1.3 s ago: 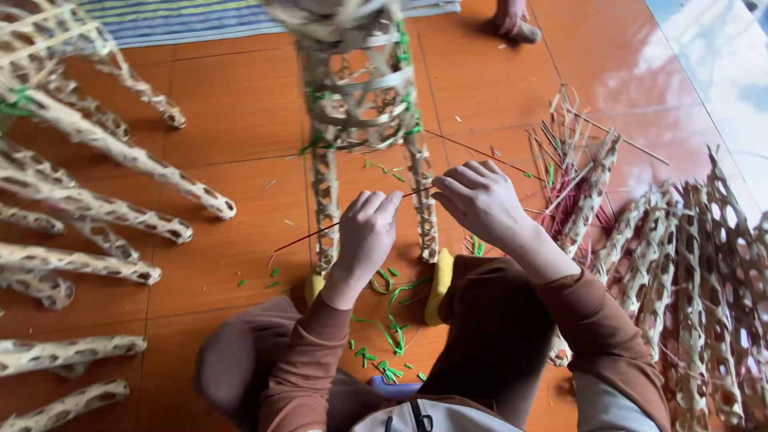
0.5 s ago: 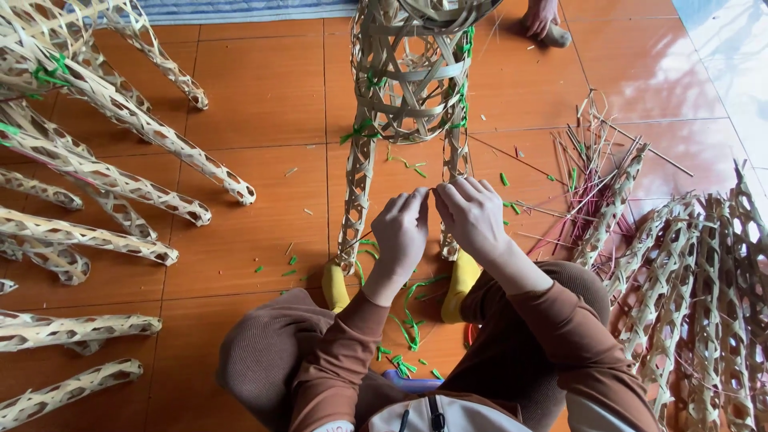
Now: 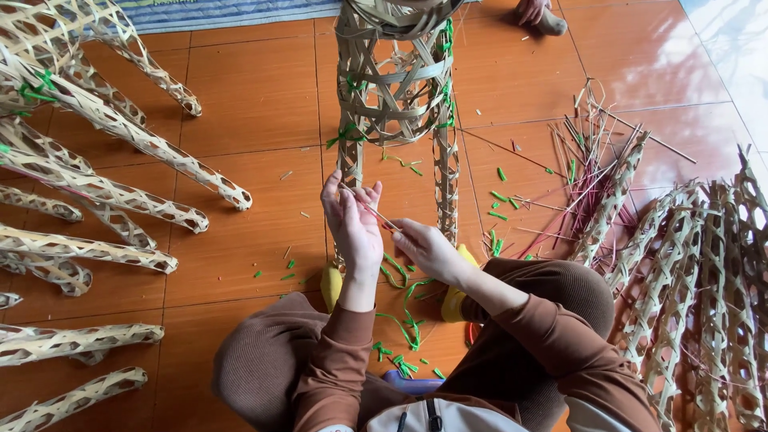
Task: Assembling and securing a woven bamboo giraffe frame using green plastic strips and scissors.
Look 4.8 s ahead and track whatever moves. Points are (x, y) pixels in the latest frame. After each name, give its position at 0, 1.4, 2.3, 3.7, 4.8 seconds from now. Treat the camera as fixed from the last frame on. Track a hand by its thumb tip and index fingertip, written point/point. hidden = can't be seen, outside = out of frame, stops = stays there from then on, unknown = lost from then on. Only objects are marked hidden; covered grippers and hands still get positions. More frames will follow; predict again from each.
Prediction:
thin red bamboo stick: (374, 212) (496, 139) (513, 137) (494, 141) (471, 139)
left hand: (343, 189)/(340, 172) (443, 412)/(498, 394) (445, 214)/(452, 212) (434, 158)/(440, 156) (432, 157)/(437, 159)
right hand: (394, 234)/(387, 227) (523, 143)/(515, 135) (550, 138)/(542, 132) (524, 143)/(513, 137) (493, 139)/(483, 132)

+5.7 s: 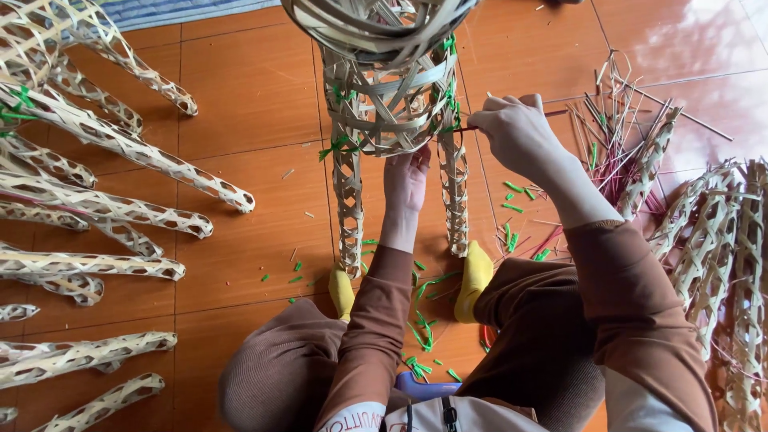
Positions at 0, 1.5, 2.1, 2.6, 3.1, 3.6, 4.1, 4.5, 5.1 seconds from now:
thin red bamboo stick: (468, 128) (478, 127) (501, 127) (512, 125) (515, 129) (510, 121) (495, 123) (495, 119) (499, 135)
left hand: (409, 141)/(404, 134) (407, 149)/(405, 142) (432, 158)/(428, 146) (439, 157)/(435, 144) (452, 156)/(442, 139) (454, 149)/(437, 131) (452, 156)/(425, 132) (452, 156)/(431, 133) (448, 159)/(434, 136)
right hand: (483, 129)/(472, 126) (500, 125)/(492, 121) (544, 120)/(532, 114) (566, 121)/(554, 114) (570, 131)/(560, 123) (562, 124)/(551, 119) (522, 126)/(509, 121) (519, 119)/(507, 113) (550, 138)/(538, 127)

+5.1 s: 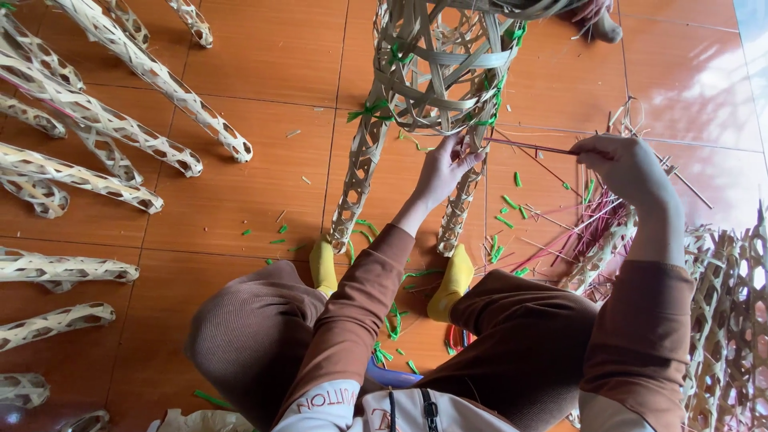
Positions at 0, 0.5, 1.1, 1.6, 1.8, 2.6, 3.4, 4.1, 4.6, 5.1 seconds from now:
thin red bamboo stick: (535, 148) (535, 148) (532, 142) (508, 127) (502, 123) (523, 128) (514, 128) (512, 132) (485, 130) (467, 127)
left hand: (482, 158)/(474, 132) (482, 156)/(472, 136) (483, 157)/(471, 133) (478, 155)/(470, 139) (477, 153)/(470, 141) (436, 127)/(432, 117) (418, 159)/(412, 172) (378, 138)/(375, 112) (377, 137)/(374, 117) (371, 136)/(365, 114)
right hand: (584, 161)/(575, 149) (566, 165)/(556, 152) (563, 156)/(556, 142) (533, 132)/(523, 123) (524, 128)/(511, 118) (470, 165)/(467, 162) (446, 128)/(449, 126) (445, 129)/(446, 130) (418, 127)/(419, 124) (404, 129)/(401, 126)

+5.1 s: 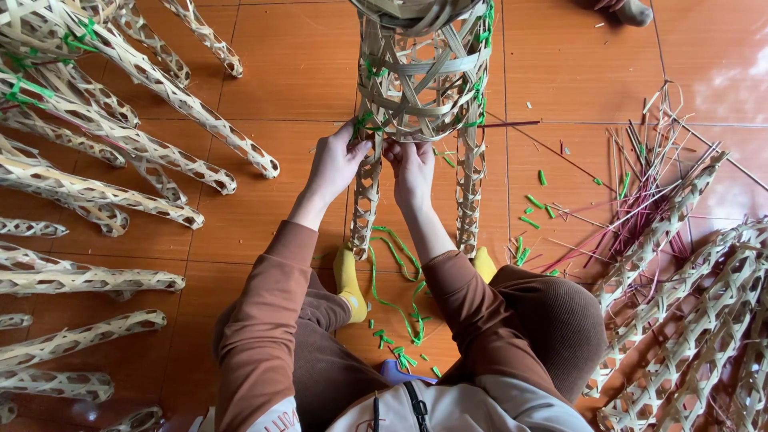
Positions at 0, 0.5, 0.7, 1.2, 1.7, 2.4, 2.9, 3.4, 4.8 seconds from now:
thin red bamboo stick: (468, 126) (469, 130) (466, 129) (455, 129) (452, 129) (448, 124) (444, 126) (440, 131) (436, 140)
left hand: (370, 142)/(364, 123) (366, 143)/(365, 127) (365, 145)/(365, 127) (364, 145)/(365, 124) (363, 147)/(363, 122) (357, 137)/(359, 115) (355, 141)/(357, 121) (356, 146)/(357, 123) (355, 149)/(357, 127)
right hand: (406, 134)/(403, 131) (406, 134)/(404, 134) (403, 133)/(402, 133) (392, 140)/(391, 140) (398, 140)/(396, 138) (400, 132)/(400, 130) (409, 136)/(416, 125) (502, 128)/(543, 113) (471, 155)/(486, 145)

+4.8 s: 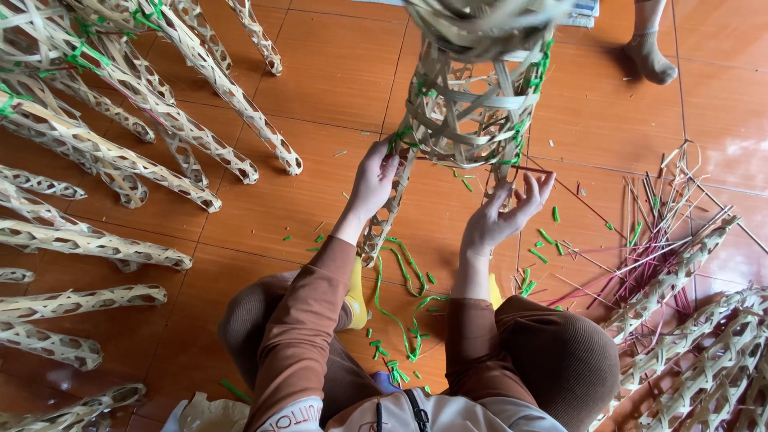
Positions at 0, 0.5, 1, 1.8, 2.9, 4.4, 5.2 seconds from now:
left hand: (397, 156)/(402, 136) (398, 157)/(399, 134) (398, 164)/(400, 143) (405, 171)/(396, 143) (401, 166)/(394, 144) (395, 158)/(378, 148) (394, 162)/(380, 150)
right hand: (509, 178)/(525, 171) (429, 161)/(430, 161) (433, 162)/(432, 157) (434, 163)/(433, 155) (434, 160)/(431, 159) (432, 157)/(430, 151) (433, 162)/(431, 157)

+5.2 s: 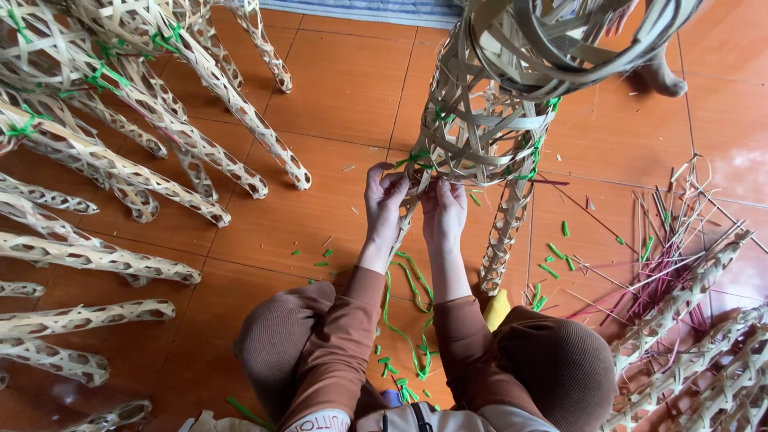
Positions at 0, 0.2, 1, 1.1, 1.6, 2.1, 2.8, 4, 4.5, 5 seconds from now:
thin red bamboo stick: (492, 179) (490, 180) (485, 178) (486, 178) (491, 174) (485, 173) (483, 174) (477, 166) stops
left hand: (405, 178)/(391, 166) (405, 177)/(391, 168) (410, 178)/(406, 175) (411, 177)/(406, 174) (420, 179)/(414, 170) (417, 177)/(413, 173) (415, 170)/(419, 172) (411, 166)/(410, 156) (414, 164)/(408, 163) (414, 165)/(409, 163)
right hand: (445, 178)/(443, 174) (446, 178)/(445, 175) (436, 180)/(434, 178) (435, 179)/(434, 176) (568, 187)/(570, 180) (564, 170)/(558, 173) (554, 165)/(551, 173) (523, 175)/(556, 151) (497, 204)/(521, 166) (501, 208)/(524, 167)

